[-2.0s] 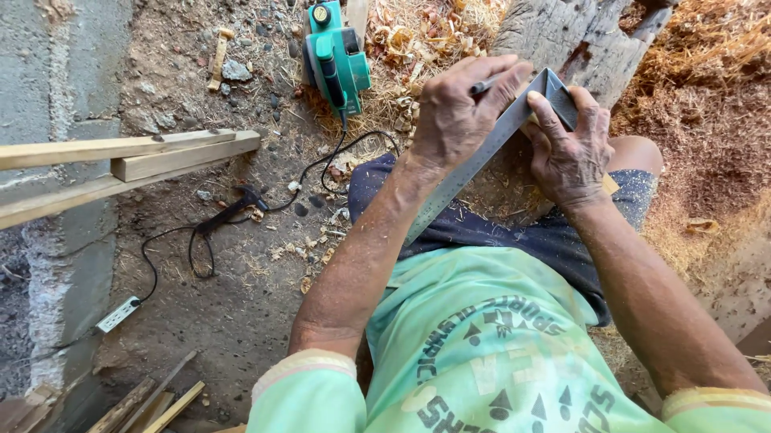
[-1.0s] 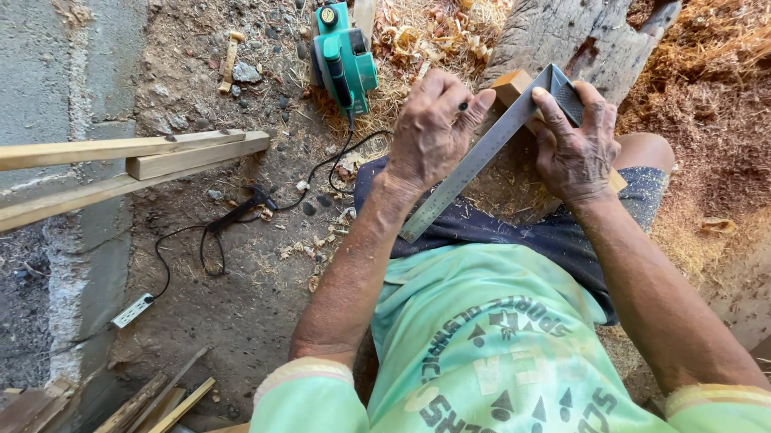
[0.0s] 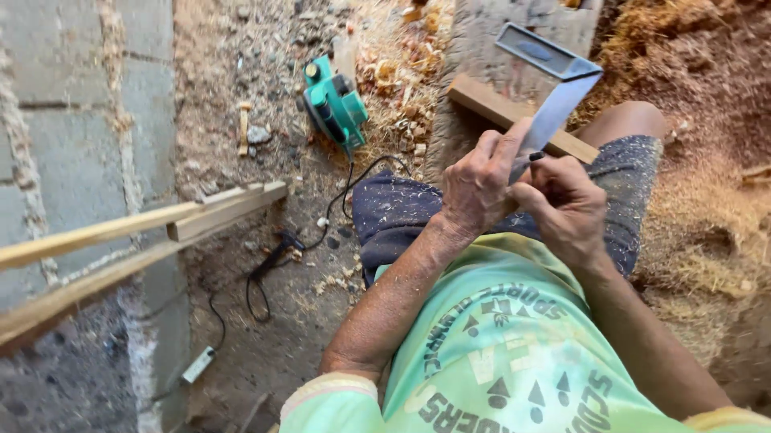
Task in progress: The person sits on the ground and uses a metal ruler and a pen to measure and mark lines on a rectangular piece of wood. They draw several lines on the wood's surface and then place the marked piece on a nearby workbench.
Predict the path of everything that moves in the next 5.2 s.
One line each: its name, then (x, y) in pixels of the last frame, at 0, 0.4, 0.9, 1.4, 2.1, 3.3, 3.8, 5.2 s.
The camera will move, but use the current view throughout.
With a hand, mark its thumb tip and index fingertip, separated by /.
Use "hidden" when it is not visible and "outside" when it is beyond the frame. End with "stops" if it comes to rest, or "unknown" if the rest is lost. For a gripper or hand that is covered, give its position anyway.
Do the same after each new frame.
metal try square: (554, 111) (549, 115) (572, 94) (672, 106) (539, 77) (539, 91) (544, 89) (535, 96)
pen with black cap: (528, 159) (568, 156) (590, 128) hidden hidden (562, 78) (563, 84) (614, 82)
rectangular wood block: (520, 120) (520, 120) (520, 120) (503, 74) (543, 36) (531, 47) (541, 43) (520, 46)
left hand: (530, 169)/(524, 117) (525, 161)/(515, 109) (568, 144)/(553, 100) (473, 88)/(482, 69) (501, 69)/outside (482, 59)/(543, 38) (488, 57)/(550, 36) (485, 53)/(537, 38)
right hand: (526, 184)/(532, 164) (594, 152)/(584, 150) (560, 121)/(550, 118) (682, 98)/(657, 107) (537, 80)/(521, 94) (546, 78)/(529, 70) (548, 79)/(530, 71) (624, 69)/(591, 73)

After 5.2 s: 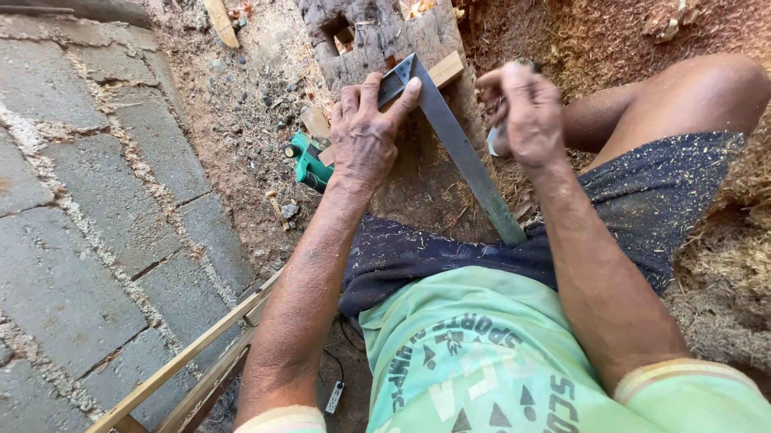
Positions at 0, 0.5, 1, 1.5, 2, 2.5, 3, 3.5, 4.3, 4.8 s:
metal try square: (448, 126) (440, 127) (439, 126) (446, 125) (511, 76) (546, 90) (479, 97) (320, 224) (270, 220) (356, 143)
pen with black cap: (512, 84) (460, 92) (455, 121) (512, 128) (531, 115) (556, 99) (495, 111) (467, 113) (433, 116) (438, 119)
rectangular wood block: (392, 108) (385, 111) (383, 111) (392, 110) (398, 102) (388, 109) (382, 135) (382, 135) (409, 148) (417, 140)
left hand: (380, 114)/(416, 80) (379, 118)/(411, 82) (382, 117)/(411, 81) (378, 118)/(417, 83) (395, 113)/(379, 77) (419, 111)/(364, 105) (412, 148)/(377, 131) (264, 230)/(259, 227) (307, 249)/(311, 234) (407, 214)/(394, 186)
right hand: (509, 72)/(488, 83) (450, 91)/(445, 70) (445, 119)/(436, 96) (495, 122)/(497, 134) (508, 105)/(496, 120) (517, 114)/(519, 120) (467, 121)/(464, 132) (374, 180)/(391, 166) (413, 141)/(445, 101) (399, 141)/(449, 88)

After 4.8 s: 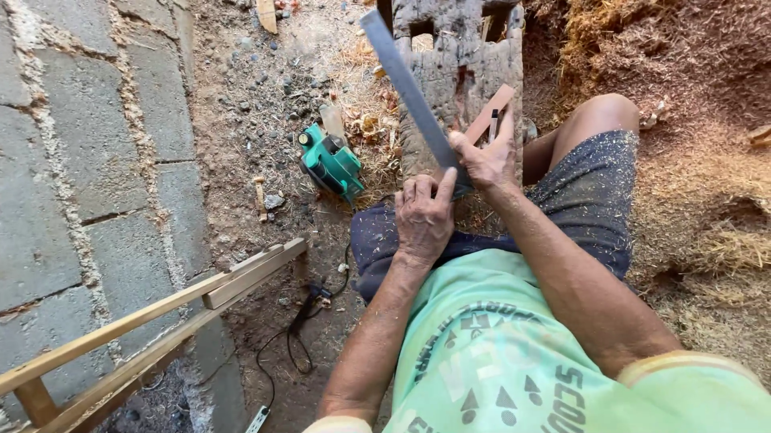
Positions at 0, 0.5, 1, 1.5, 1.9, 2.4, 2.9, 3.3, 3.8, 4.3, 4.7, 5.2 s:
metal try square: (424, 120) (426, 123) (434, 105) (443, 104) (447, 103) (454, 105) (452, 106) (447, 105) (444, 103) (443, 102) (443, 97) (449, 102)
pen with black cap: (494, 125) (520, 129) (524, 147) (524, 155) (525, 153) (529, 154) (527, 152) (530, 146) (519, 154) (524, 185) (546, 176) (493, 144)
rectangular wood block: (470, 138) (451, 161) (440, 153) (433, 155) (433, 156) (438, 157) (437, 155) (434, 151) (432, 152) (433, 154) stops
left hand: (449, 202)/(449, 171) (460, 181)/(464, 161) (450, 183)/(462, 160) (455, 179)/(464, 155) (459, 180)/(469, 157) (461, 180)/(473, 158) (462, 181)/(472, 158) (457, 177)/(468, 155) (456, 179)/(466, 155) (457, 179)/(467, 156) (459, 181)/(469, 159) (465, 183)/(470, 156)
right hand: (456, 133)/(508, 102) (503, 106)/(505, 132) (475, 165)/(502, 121) (479, 166)/(497, 129) (481, 165)/(498, 130) (485, 165)/(503, 131) (484, 164)/(501, 130) (502, 147)/(508, 130) (518, 156)/(514, 137) (521, 183)/(513, 170) (546, 169)/(537, 164) (499, 155)/(484, 129)

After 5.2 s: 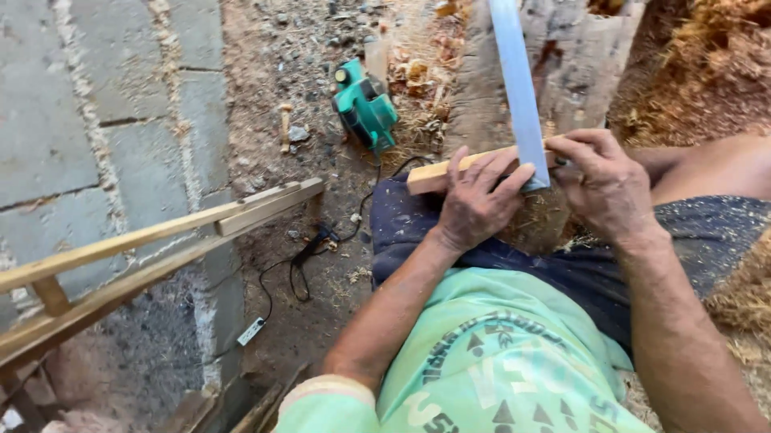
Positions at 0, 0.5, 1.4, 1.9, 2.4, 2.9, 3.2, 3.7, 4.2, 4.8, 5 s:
metal try square: (520, 102) (392, 122) (476, 109) (481, 118) (479, 117) (476, 119) stops
pen with black cap: (559, 160) (557, 176) (462, 201) (468, 204) (465, 201) (465, 200) (470, 197) (472, 196) (469, 197) (414, 201) (409, 162)
left hand: (513, 196)/(531, 170) (380, 186)/(378, 177) (461, 181)/(460, 165) (467, 183)/(469, 167) (465, 180)/(467, 161) (465, 178)/(467, 160) (469, 175)/(471, 158) (470, 177)/(471, 161) (479, 216)/(478, 195) (412, 213)/(410, 197) (405, 194)/(396, 174)
right hand: (561, 174)/(553, 141) (542, 192)/(549, 166) (479, 209)/(437, 173) (488, 214)/(446, 173) (486, 211)/(444, 169) (487, 207)/(445, 167) (491, 207)/(449, 166) (493, 206)/(450, 166) (478, 210)/(452, 162) (487, 199)/(455, 163) (483, 198)/(453, 163)

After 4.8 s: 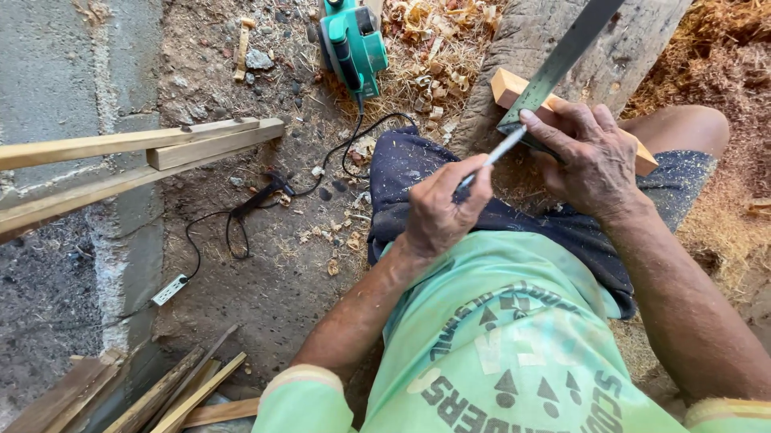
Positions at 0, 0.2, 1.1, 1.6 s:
metal try square: (552, 72) (549, 73) (554, 68) (549, 57)
pen with black cap: (492, 159) (496, 111) (479, 146) hidden
left hand: (489, 173)/(486, 155) (481, 151)/(481, 125) (468, 175)/(467, 154) (464, 116)/(469, 120)
right hand: (544, 163)/(522, 121) (541, 161)/(521, 120) (546, 158)/(524, 120) (545, 150)/(540, 111)

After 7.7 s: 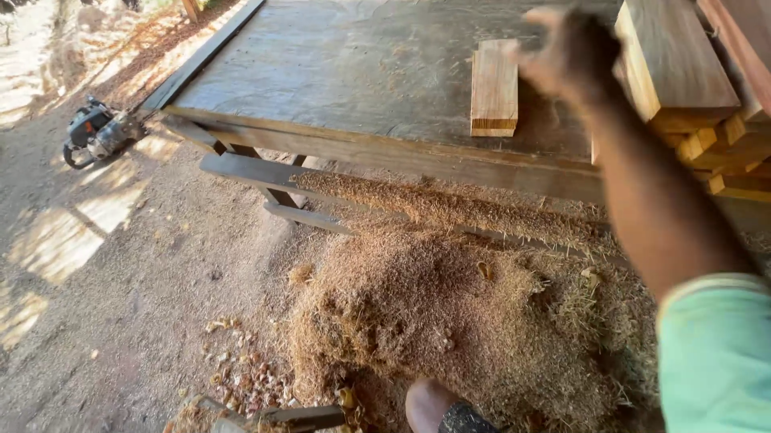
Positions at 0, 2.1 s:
right hand: (509, 52)/(542, 11) (551, 181)/(478, 166)

